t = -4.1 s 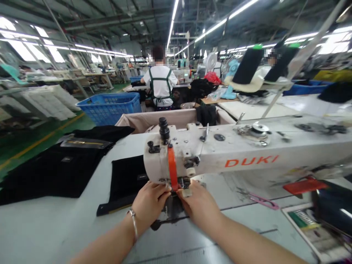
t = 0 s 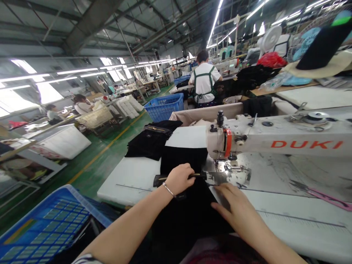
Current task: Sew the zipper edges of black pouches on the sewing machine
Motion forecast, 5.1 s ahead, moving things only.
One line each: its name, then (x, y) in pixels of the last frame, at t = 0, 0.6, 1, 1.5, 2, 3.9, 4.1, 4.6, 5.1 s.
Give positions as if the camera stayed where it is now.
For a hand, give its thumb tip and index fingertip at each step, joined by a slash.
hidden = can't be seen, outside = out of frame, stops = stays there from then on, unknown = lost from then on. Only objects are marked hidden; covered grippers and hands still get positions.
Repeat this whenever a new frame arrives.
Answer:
black zippered pouch: (186, 187) (193, 213) (194, 217) (193, 221) (196, 215) (193, 182) stops
left hand: (195, 178)/(195, 177) (189, 199)/(188, 194) (189, 200)/(187, 203) (195, 202)/(195, 198) (193, 203)/(194, 198) unknown
right hand: (216, 203)/(213, 190) (215, 208)/(215, 207) (217, 210)/(221, 216) (210, 206)/(210, 211) (214, 212)/(214, 209) (224, 181)/(216, 178) (226, 185)/(216, 179) stops

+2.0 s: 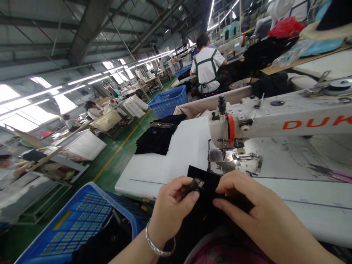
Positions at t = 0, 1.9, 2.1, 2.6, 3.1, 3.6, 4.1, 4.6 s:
black zippered pouch: (202, 204) (200, 173) (200, 175) (200, 175) (200, 173) (201, 168) stops
right hand: (220, 200)/(220, 198) (233, 170)/(224, 168) (235, 174)/(224, 169) (233, 175)/(224, 169) (232, 174)/(222, 169) (247, 164)/(243, 160) (240, 203)/(232, 192) (242, 205)/(234, 204)

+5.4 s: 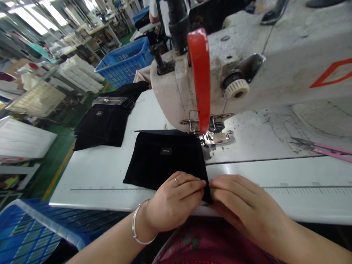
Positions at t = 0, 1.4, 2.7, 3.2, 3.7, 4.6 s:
black zippered pouch: (166, 161) (166, 148) (164, 141) (164, 138) (166, 133) (167, 135)
pink thread snips: (325, 150) (325, 150) (325, 150) (299, 147) (277, 144) hidden
left hand: (199, 200)/(208, 198) (194, 177)/(204, 174) (194, 171)/(201, 172) (187, 135)/(194, 135) (192, 130)/(196, 124) (191, 129)/(198, 127)
right hand: (219, 204)/(210, 200) (221, 156)/(213, 150) (213, 180)/(203, 176) unknown

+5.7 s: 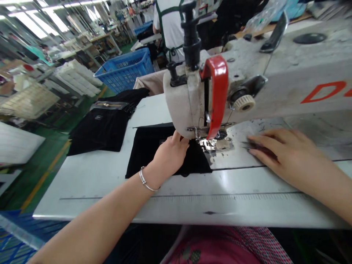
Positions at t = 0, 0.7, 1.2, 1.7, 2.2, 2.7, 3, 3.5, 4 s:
black zippered pouch: (164, 151) (165, 147) (166, 145) (164, 143) (162, 131) (162, 126) (161, 124) (184, 202) (182, 203)
pink thread snips: (259, 147) (274, 148) stops
left hand: (187, 145)/(189, 139) (194, 169)/(201, 166) (198, 177)/(203, 176) (196, 171)/(201, 170) (194, 151)/(199, 151) (192, 143)/(196, 145) (187, 136)/(194, 137) (195, 163)/(194, 148) (190, 156)/(200, 150)
right hand: (253, 153)/(251, 137) (215, 178)/(208, 176) (214, 179)/(205, 177) (215, 180)/(204, 173) (210, 166)/(203, 154) (210, 164)/(204, 156) (217, 154)/(215, 148) (216, 153)/(214, 150) (211, 167)/(202, 161)

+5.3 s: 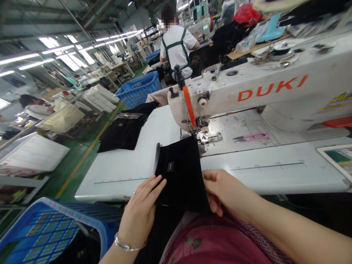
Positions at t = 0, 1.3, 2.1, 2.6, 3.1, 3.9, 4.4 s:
left hand: (150, 198)/(167, 180) (199, 220)/(206, 215) (153, 192)/(151, 193) (182, 215)/(188, 206) (198, 223)/(206, 215) (199, 215)/(205, 211) (200, 202)/(206, 187)
right hand: (194, 184)/(199, 193) (207, 224)/(211, 228) (200, 217)/(202, 219) (204, 219)/(212, 227) (205, 222)/(213, 230) (207, 216)/(213, 233) (217, 216)/(205, 215)

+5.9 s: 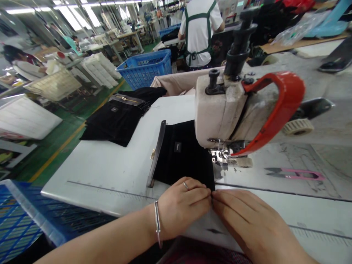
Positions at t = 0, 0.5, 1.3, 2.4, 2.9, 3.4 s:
black zippered pouch: (184, 156) (183, 141) (182, 128) (168, 137) (182, 208) (181, 199)
left hand: (210, 208)/(212, 205) (206, 177)/(212, 176) (202, 153)/(208, 156) (193, 161)/(202, 154) (202, 182)/(216, 169) (200, 175)/(213, 165)
right hand: (228, 215)/(211, 206) (220, 186)/(211, 177) (219, 170)/(214, 164) (231, 167)/(228, 163) (231, 165)/(231, 164) (226, 181)/(217, 181)

